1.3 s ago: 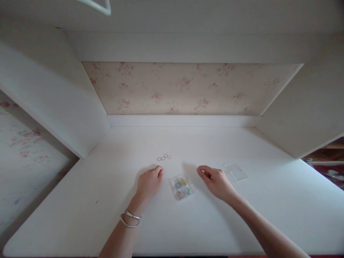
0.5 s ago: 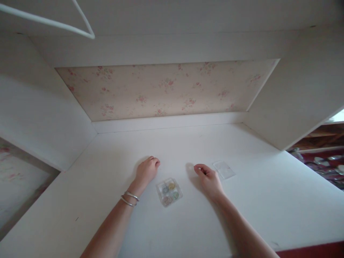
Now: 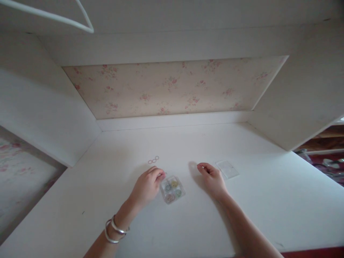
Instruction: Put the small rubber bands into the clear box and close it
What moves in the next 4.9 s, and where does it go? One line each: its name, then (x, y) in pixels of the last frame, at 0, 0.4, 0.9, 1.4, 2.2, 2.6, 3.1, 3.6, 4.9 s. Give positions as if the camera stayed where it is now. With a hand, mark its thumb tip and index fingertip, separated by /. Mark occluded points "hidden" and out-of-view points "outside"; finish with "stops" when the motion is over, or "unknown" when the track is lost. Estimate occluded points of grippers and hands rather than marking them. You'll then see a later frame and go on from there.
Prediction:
left hand: (164, 175)/(164, 178) (169, 195)/(170, 199) (168, 210)/(160, 210) (167, 196)/(160, 199) (152, 167)/(153, 166) (153, 171)/(155, 172) (164, 191)/(169, 191) (152, 178)/(154, 177) (153, 178)/(156, 180)
right hand: (199, 166)/(197, 168) (199, 166)/(197, 167) (199, 166)/(197, 168) (199, 166)/(197, 168) (199, 166)/(197, 167) (199, 166)/(197, 167) (199, 166)/(197, 168) (196, 165)/(194, 167) (168, 166)/(167, 170)

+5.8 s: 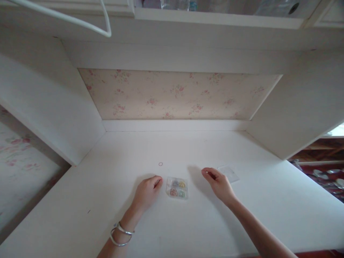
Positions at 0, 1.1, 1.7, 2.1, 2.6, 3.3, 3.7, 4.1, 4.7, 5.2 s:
clear plastic lid: (229, 175) (229, 175) (229, 175) (229, 175) (229, 175) (229, 175) (229, 175) (230, 174) (214, 178) (196, 216)
left hand: (161, 180)/(163, 185) (161, 166)/(161, 167) (173, 179)/(172, 182) (171, 176)/(171, 179) (173, 202)/(169, 176) (175, 192)/(171, 177) (173, 201)/(171, 177) (174, 203)/(172, 179) (174, 192)/(173, 181) (188, 240)/(181, 197)
right hand: (204, 172)/(202, 174) (217, 176)/(213, 177) (216, 176)/(213, 177) (216, 176)/(213, 177) (214, 178)/(212, 179) (213, 179)/(210, 180) (230, 177)/(238, 168) (227, 177)/(231, 169) (226, 178)/(217, 178) (205, 208)/(195, 193)

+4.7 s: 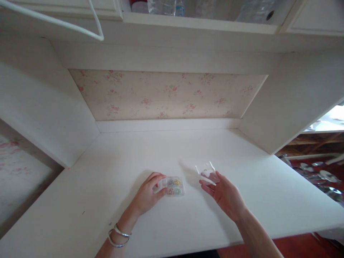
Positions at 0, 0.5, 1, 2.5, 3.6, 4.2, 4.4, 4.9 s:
clear plastic lid: (206, 173) (189, 209) (183, 211) (176, 182) (172, 183) stops
left hand: (168, 189)/(167, 179) (182, 233)/(175, 194) (176, 237)/(170, 192) (171, 199)/(168, 174) (170, 200)/(166, 175) (168, 197)/(168, 176) (167, 197)/(167, 174) (169, 200)/(168, 175)
right hand: (217, 173)/(209, 174) (197, 202)/(188, 189) (191, 205)/(183, 192) (182, 198)/(180, 175) (181, 199)/(175, 173) (180, 197)/(173, 174) (179, 199)/(174, 174) (178, 200)/(173, 175)

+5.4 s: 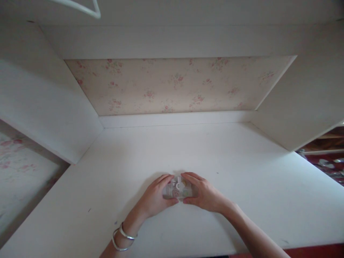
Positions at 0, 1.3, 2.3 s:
clear plastic compartment box: (179, 188) (179, 190) (241, 153)
clear plastic lid: (179, 186) (179, 188) (241, 150)
right hand: (187, 202)/(181, 175) (188, 204)/(182, 179) (239, 156)/(249, 153)

